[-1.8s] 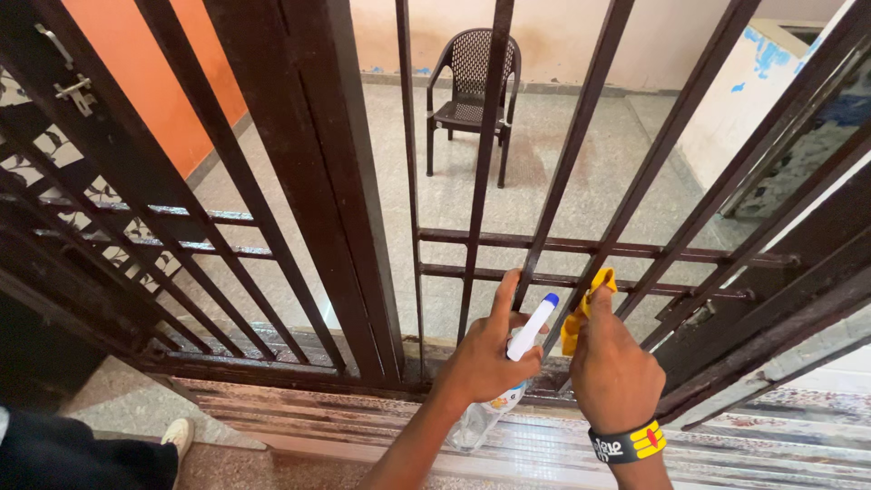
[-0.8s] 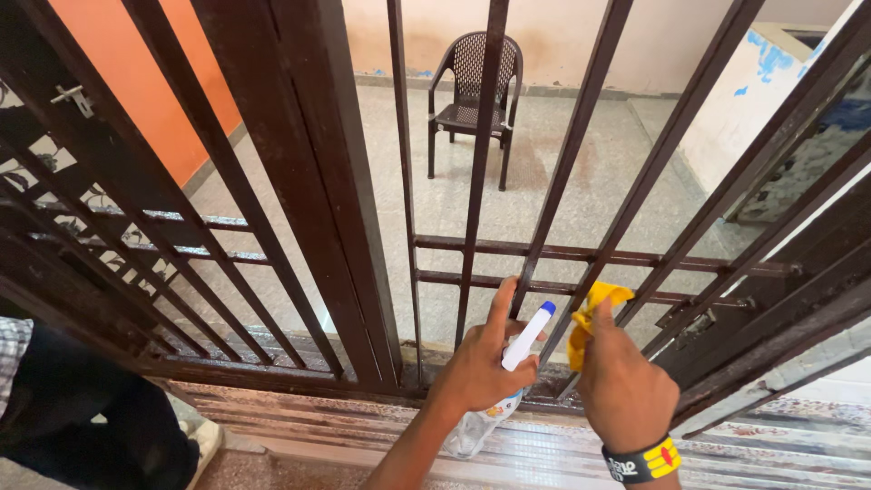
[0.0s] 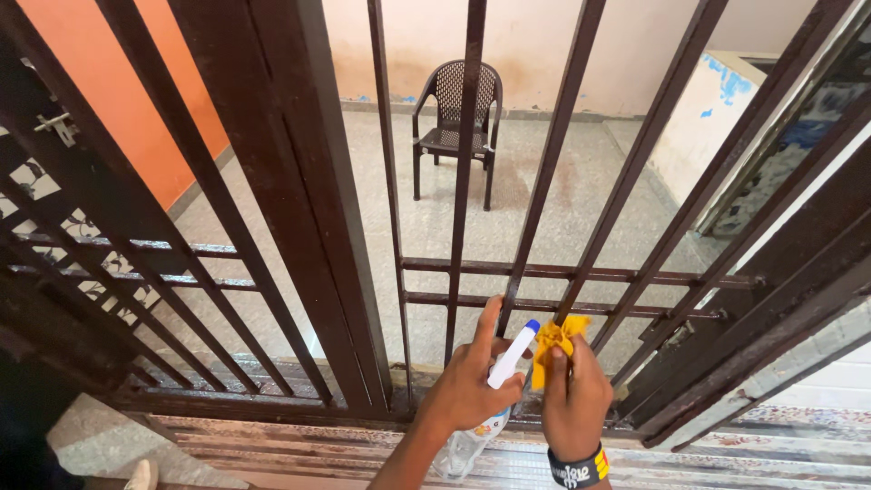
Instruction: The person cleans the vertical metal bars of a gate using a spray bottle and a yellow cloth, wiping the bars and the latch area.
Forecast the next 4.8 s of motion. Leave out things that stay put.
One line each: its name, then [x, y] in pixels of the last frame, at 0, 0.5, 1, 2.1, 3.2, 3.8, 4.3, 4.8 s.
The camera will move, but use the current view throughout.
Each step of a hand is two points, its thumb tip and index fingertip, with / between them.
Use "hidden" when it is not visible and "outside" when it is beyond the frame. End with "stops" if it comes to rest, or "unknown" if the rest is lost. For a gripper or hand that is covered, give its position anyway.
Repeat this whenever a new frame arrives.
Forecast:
clear spray bottle with white and blue nozzle: [487, 406] [486, 413] [472, 410] [487, 415] [480, 426] [477, 418] stops
yellow cloth: [557, 342] [555, 345] [547, 346] [534, 352] [543, 345] [527, 355] [532, 352] [536, 346]
left hand: [519, 381]/[494, 294] [519, 384]/[497, 297] [505, 392]/[494, 311] [512, 422]/[521, 394] [492, 431]/[504, 409] [505, 428]/[500, 391] stops
right hand: [558, 349]/[568, 335] [558, 351]/[558, 323] [544, 345]/[545, 340] [534, 363]/[529, 346] [545, 363]/[557, 337] [536, 370]/[536, 356] [546, 365]/[544, 350] [543, 356]/[543, 343]

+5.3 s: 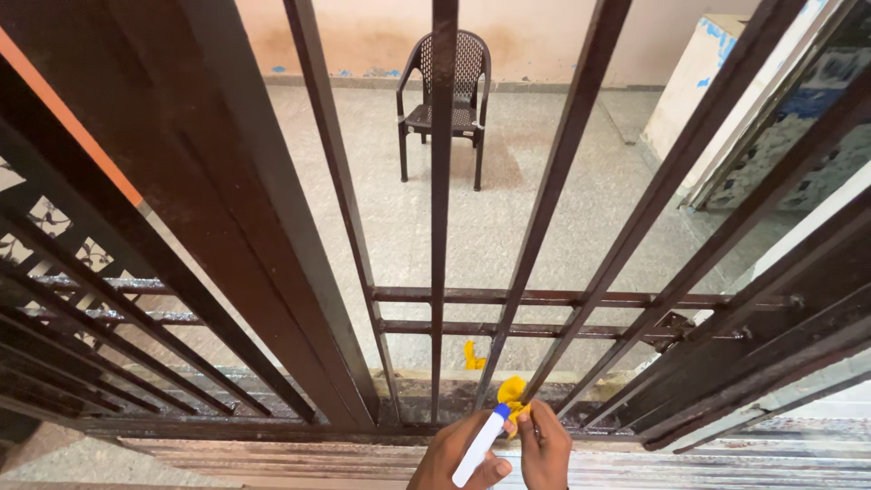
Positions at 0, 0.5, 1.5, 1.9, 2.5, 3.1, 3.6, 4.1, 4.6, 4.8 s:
clear spray bottle with white and blue nozzle: [478, 452] [480, 449] [512, 456] [529, 458] [535, 460] [526, 473] [516, 471] [509, 473] [511, 465] [512, 465]
yellow cloth: [513, 402] [528, 370] [601, 362] [576, 390] [582, 377] [592, 375] [592, 365] [564, 393] [568, 386] [571, 385]
left hand: [509, 464]/[506, 425] [512, 465]/[506, 426] [533, 465]/[531, 440] [541, 459]/[547, 442] [537, 465]/[551, 447] outside/[543, 459] outside/[542, 453] [547, 487]/[538, 446] [535, 479]/[533, 449] [531, 481]/[532, 449]
right hand: [523, 410]/[523, 399] [544, 381]/[541, 362] [609, 362]/[609, 346] [588, 395]/[577, 385] [584, 386]/[577, 359] [593, 377]/[579, 363] [599, 376]/[596, 344] [570, 402]/[563, 381] [588, 394]/[579, 367] [583, 400]/[576, 370]

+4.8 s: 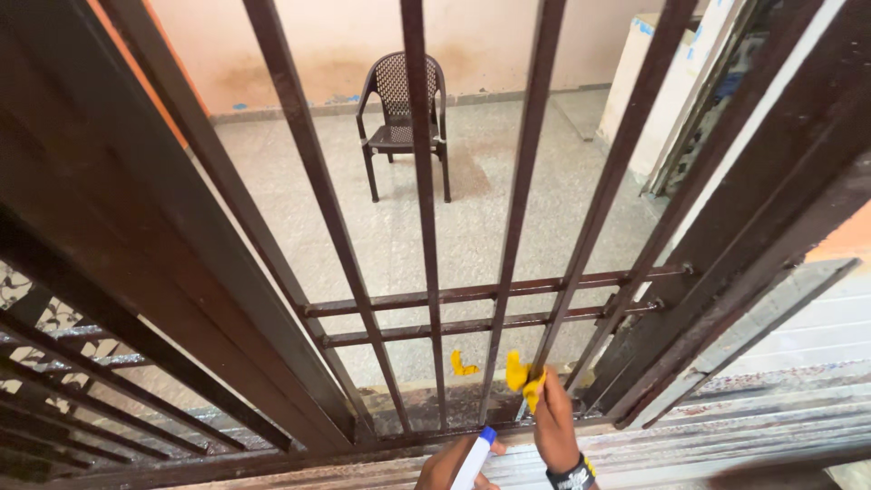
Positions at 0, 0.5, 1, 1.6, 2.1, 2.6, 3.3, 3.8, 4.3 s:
clear spray bottle with white and blue nozzle: [472, 464] [480, 467] [489, 461] [499, 461] [504, 453] [507, 458] [546, 421] [534, 421] [538, 424]
yellow cloth: [524, 380] [523, 388] [531, 367] [597, 335] [564, 371] [578, 360] [574, 369] [591, 335] [586, 362]
left hand: [491, 478]/[491, 446] [501, 472]/[501, 449] [501, 471]/[509, 445] [515, 465]/[521, 452] [515, 459]/[520, 449] [520, 465]/[524, 452] [592, 406]/[537, 312] [588, 392]/[543, 313] [589, 394]/[546, 314]
right hand: [536, 393]/[528, 365] [534, 391]/[527, 378] [547, 367]/[539, 366] [612, 341]/[593, 330] [577, 372]/[569, 366] [593, 360]/[573, 351] [587, 367]/[565, 358] [614, 330]/[584, 330] [599, 361]/[575, 355]

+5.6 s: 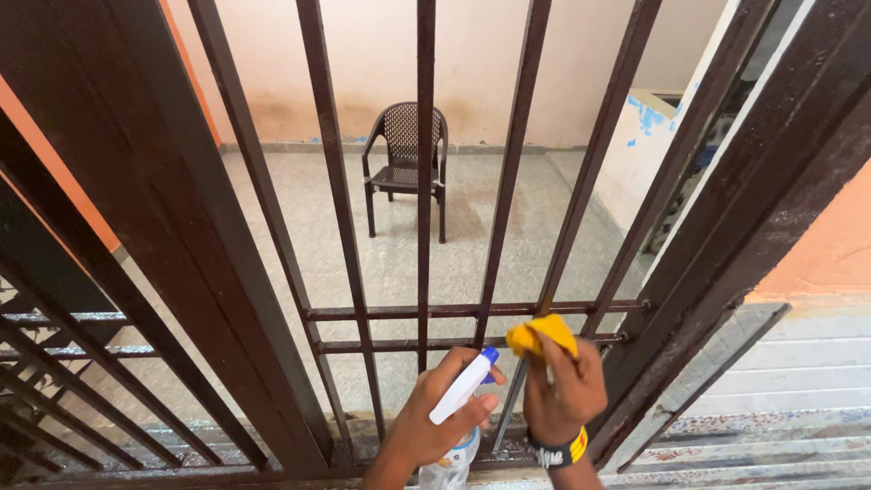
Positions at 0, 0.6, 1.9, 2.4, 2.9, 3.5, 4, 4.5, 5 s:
clear spray bottle with white and blue nozzle: [456, 429] [447, 431] [426, 444] [412, 445] [429, 449] [424, 457] [407, 445] [397, 450] [381, 460]
yellow cloth: [542, 336] [534, 332] [534, 306] [489, 305] [485, 324] [490, 332] [490, 335] [488, 344] [468, 356]
left hand: [493, 399]/[490, 374] [488, 402]/[487, 377] [461, 415]/[470, 399] [451, 441]/[442, 389] [461, 466]/[461, 397] [458, 473]/[454, 421] [421, 452]/[439, 410] [423, 456]/[429, 407] [398, 461]/[413, 414]
right hand: [533, 347]/[542, 332] [542, 343]/[543, 330] [533, 315]/[546, 317] [485, 318]/[494, 317] [480, 343]/[482, 328] [474, 348]/[481, 337] [480, 352]/[486, 336] [477, 371]/[484, 353] [463, 381]/[463, 359]

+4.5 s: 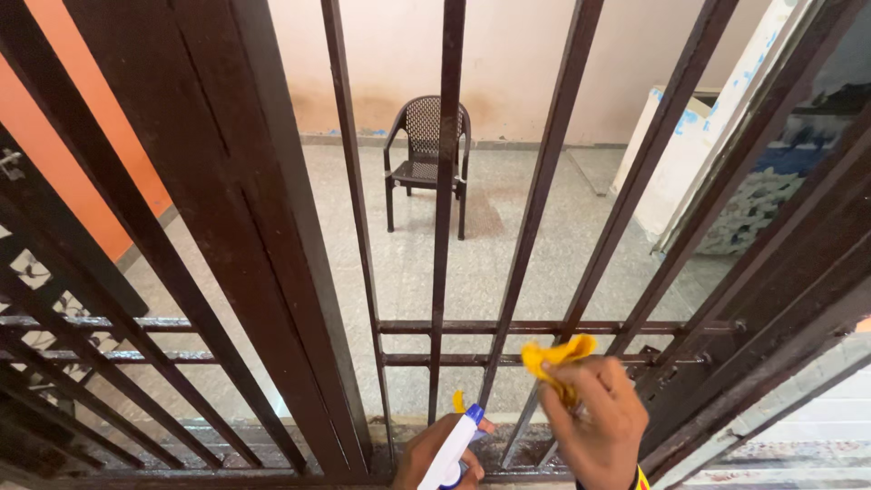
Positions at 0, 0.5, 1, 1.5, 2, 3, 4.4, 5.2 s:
clear spray bottle with white and blue nozzle: [449, 460] [436, 471] [422, 468] [398, 489] [374, 485] [355, 461] [353, 459] [346, 472]
yellow cloth: [557, 357] [539, 369] [498, 345] [502, 343] [429, 370] [437, 371] [406, 375] [387, 334]
left hand: [476, 467]/[482, 417] [455, 473]/[468, 424] [439, 478]/[458, 427] outside/[437, 442] outside/[413, 443] [373, 465]/[397, 418] [374, 463]/[395, 415] [364, 473]/[385, 428]
right hand: [544, 384]/[555, 366] [532, 395]/[535, 373] [481, 373]/[483, 357] [481, 361]/[488, 357] [417, 399]/[418, 376] [430, 394]/[431, 382] [405, 397]/[398, 383] [384, 356]/[382, 354]

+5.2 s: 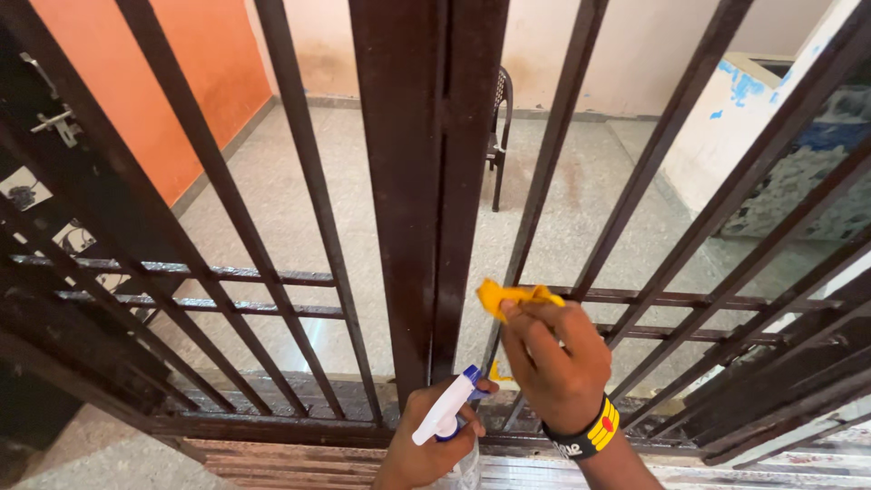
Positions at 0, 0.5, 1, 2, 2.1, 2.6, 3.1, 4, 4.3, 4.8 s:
clear spray bottle with white and blue nozzle: [452, 431] [450, 446] [438, 453] [435, 460] [435, 460] [437, 451] stops
yellow cloth: [514, 297] [510, 324] [509, 341] [493, 383] [502, 367] [499, 376] [499, 378] [503, 377] [516, 355] [502, 360]
left hand: [470, 433]/[488, 391] [469, 446]/[487, 404] [456, 456]/[474, 415] [454, 463]/[473, 423] [452, 465]/[475, 423] [453, 446]/[475, 407] [458, 441]/[477, 404] stops
right hand: [509, 319]/[514, 316] [506, 346]/[506, 340] [506, 365]/[508, 353] [490, 405]/[490, 390] [500, 388]/[501, 374] [497, 397]/[497, 383] [499, 400]/[501, 390] [498, 396]/[500, 386] [511, 371]/[516, 367] [499, 383]/[498, 371]

